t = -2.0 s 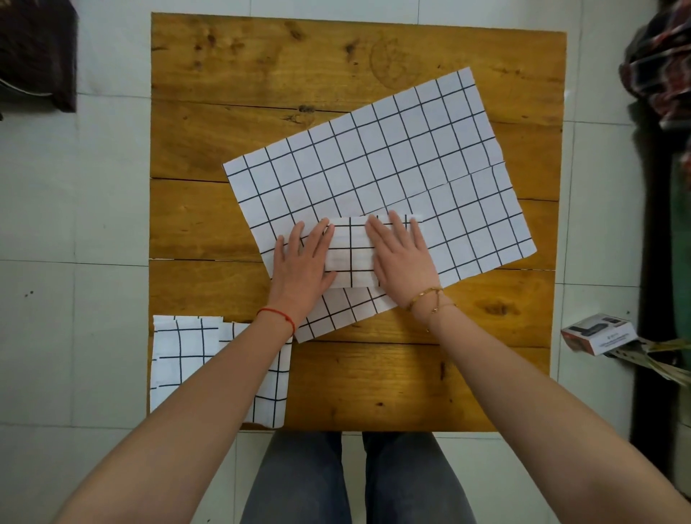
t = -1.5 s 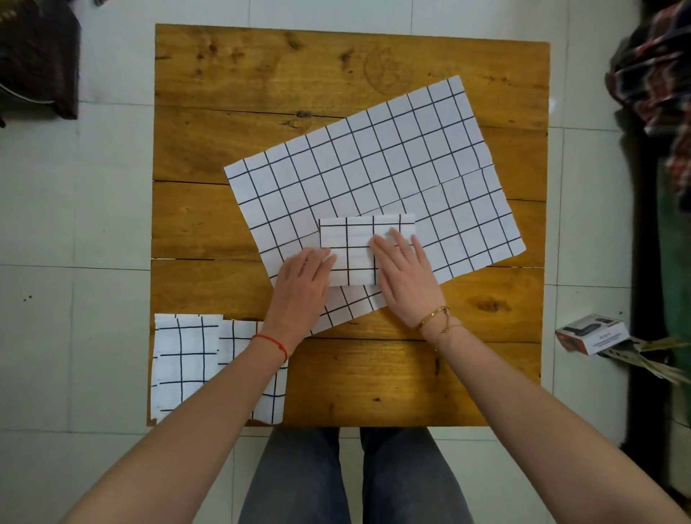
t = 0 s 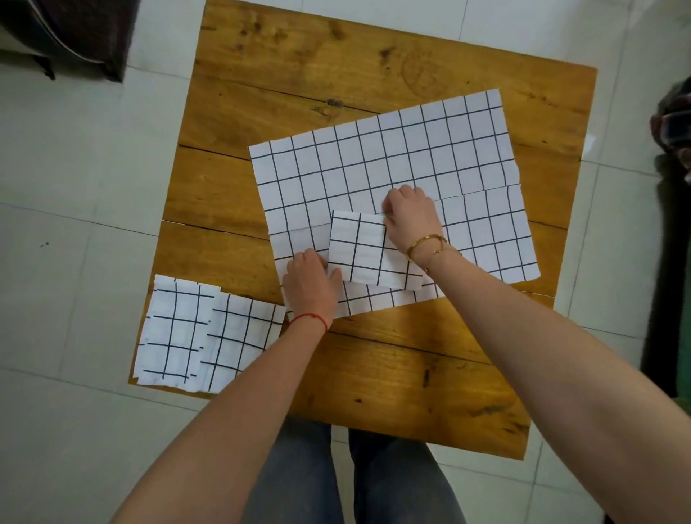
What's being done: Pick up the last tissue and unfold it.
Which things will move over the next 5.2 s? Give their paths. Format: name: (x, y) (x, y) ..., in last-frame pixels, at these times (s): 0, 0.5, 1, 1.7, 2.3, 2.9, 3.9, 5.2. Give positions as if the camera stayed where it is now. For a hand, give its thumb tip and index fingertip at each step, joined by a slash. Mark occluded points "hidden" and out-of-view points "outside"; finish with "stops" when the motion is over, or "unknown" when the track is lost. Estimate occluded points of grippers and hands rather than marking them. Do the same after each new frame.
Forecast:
white grid-patterned tissue: (377, 251) (369, 253) (333, 309) (307, 363) stops
white grid-patterned tissue: (393, 197) (393, 197) (393, 197) (393, 197) (393, 197) (417, 169) (435, 147) (406, 147)
left hand: (337, 263)/(323, 261) (325, 261)/(314, 252) (302, 311)/(303, 303) (276, 368)/(277, 337) (253, 329)/(263, 315) (292, 266)/(308, 238) (295, 191)/(317, 165) (251, 106)/(268, 96)
right hand: (392, 211)/(390, 205) (399, 229)/(397, 224) (367, 311)/(366, 300) (342, 374)/(343, 378) (346, 334)/(353, 310) (386, 268)/(390, 242) (394, 281)/(399, 262) (525, 193)/(514, 204)

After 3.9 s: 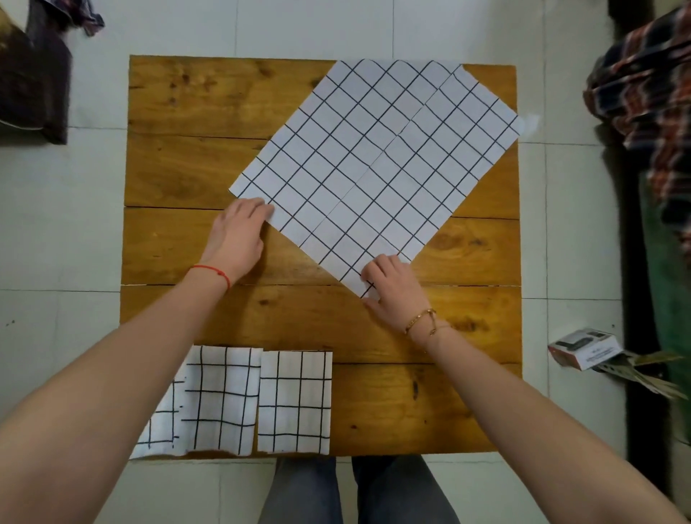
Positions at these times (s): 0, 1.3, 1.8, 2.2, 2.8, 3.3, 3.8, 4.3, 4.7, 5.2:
white grid-patterned tissue: (382, 160) (348, 172) (351, 150) (358, 164) (358, 236) (351, 269) (344, 232) (341, 214) (343, 226) (348, 266)
left hand: (251, 232)/(268, 202) (173, 174)/(189, 160) outside unknown
right hand: (365, 300)/(367, 281) (455, 209)/(448, 220) outside unknown

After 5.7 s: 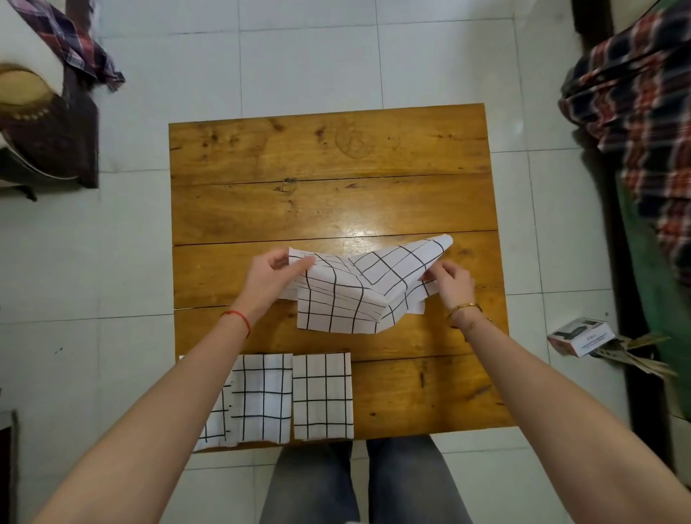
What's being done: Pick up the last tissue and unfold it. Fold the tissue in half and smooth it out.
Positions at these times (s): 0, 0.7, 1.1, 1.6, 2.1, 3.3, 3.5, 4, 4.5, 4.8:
white grid-patterned tissue: (365, 286) (357, 289) (349, 260) (346, 225) (353, 239) (358, 262) (358, 262) (364, 265) stops
left hand: (315, 258)/(296, 277) (302, 267)/(281, 283) (275, 250)/(269, 269) (238, 223)/(225, 225) (199, 236)/(185, 210) (287, 248)/(272, 227) (300, 245)/(283, 212) (310, 251)/(297, 224) (307, 258)/(290, 225) (307, 259)/(290, 225)
right hand: (433, 266)/(425, 275) (426, 239)/(431, 247) (435, 230)/(444, 243) (461, 191)/(459, 206) (512, 196)/(508, 199) (425, 223)/(442, 210) (389, 227)/(394, 203) (362, 241)/(362, 213) (308, 250)/(302, 224) (350, 244)/(349, 219)

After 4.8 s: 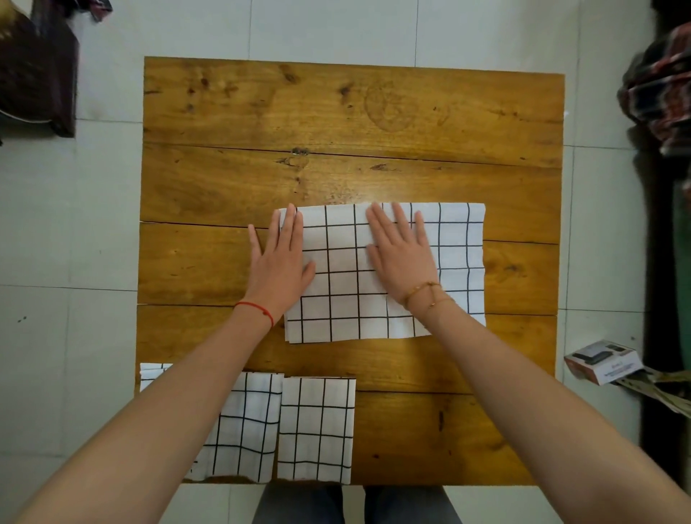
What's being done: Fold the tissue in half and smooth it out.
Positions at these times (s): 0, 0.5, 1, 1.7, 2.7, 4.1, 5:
white grid-patterned tissue: (384, 272) (384, 272) (383, 272) (357, 280) (381, 271) stops
left hand: (314, 257)/(296, 211) (311, 259)/(292, 210) (303, 288)/(274, 287) (299, 291)/(283, 269) (352, 306)/(349, 267) (338, 261)/(334, 212) (317, 367)/(325, 330)
right hand: (371, 245)/(373, 211) (454, 234)/(469, 205) (391, 298)/(385, 260) (354, 308)/(358, 260) (415, 270)/(423, 284) (418, 246)/(427, 216) (364, 257)/(361, 226)

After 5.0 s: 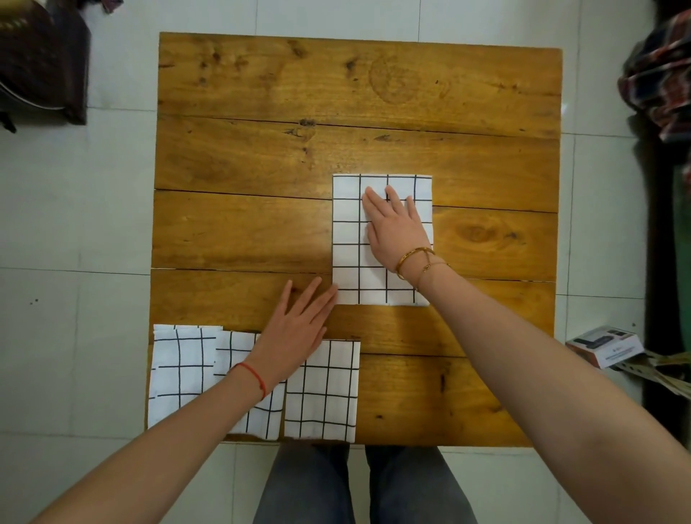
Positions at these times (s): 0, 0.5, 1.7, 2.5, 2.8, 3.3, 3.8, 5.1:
white grid-patterned tissue: (382, 239) (382, 239) (377, 234) (387, 248) (388, 255) stops
left hand: (324, 329)/(332, 294) (333, 246)/(324, 238) (330, 235)/(329, 230) (337, 236)/(328, 218) (339, 260)/(329, 225) (338, 270)/(341, 225) (334, 269)/(339, 225) (336, 316)/(335, 275)
right hand: (370, 222)/(367, 194) (442, 233)/(448, 236) (421, 227)/(423, 237) (434, 222)/(438, 225) (428, 242)/(439, 233) (364, 255)/(359, 223) (422, 259)/(426, 229) (424, 324)/(425, 293)

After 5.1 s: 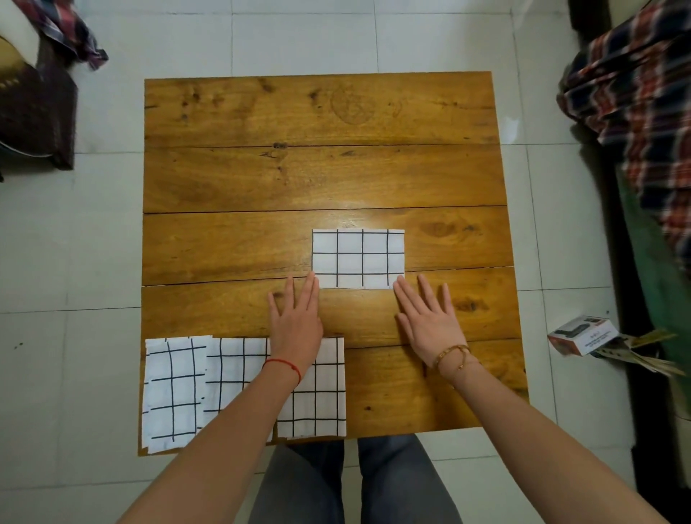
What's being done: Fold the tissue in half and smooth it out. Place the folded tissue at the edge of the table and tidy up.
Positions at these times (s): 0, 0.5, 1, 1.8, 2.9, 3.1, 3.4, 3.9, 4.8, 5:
white grid-patterned tissue: (358, 258) (357, 258) (360, 260) (360, 299) (368, 385) (369, 385) (372, 388) (376, 388) stops
left hand: (318, 313)/(314, 275) (319, 279)/(301, 281) (322, 273)/(316, 273) (340, 311)/(335, 297) (349, 400)/(334, 366) (349, 401)/(334, 366) (353, 405)/(340, 369) (357, 404)/(345, 367) (347, 427)/(350, 385) (345, 430)/(350, 386)
right hand: (398, 312)/(397, 286) (383, 224)/(381, 219) (374, 232)/(371, 230) (389, 296)/(388, 282) (403, 383)/(399, 378) (406, 386)/(402, 379) (413, 383)/(406, 380) (418, 381)/(411, 369) (407, 417)/(409, 381) (403, 420)/(407, 384)

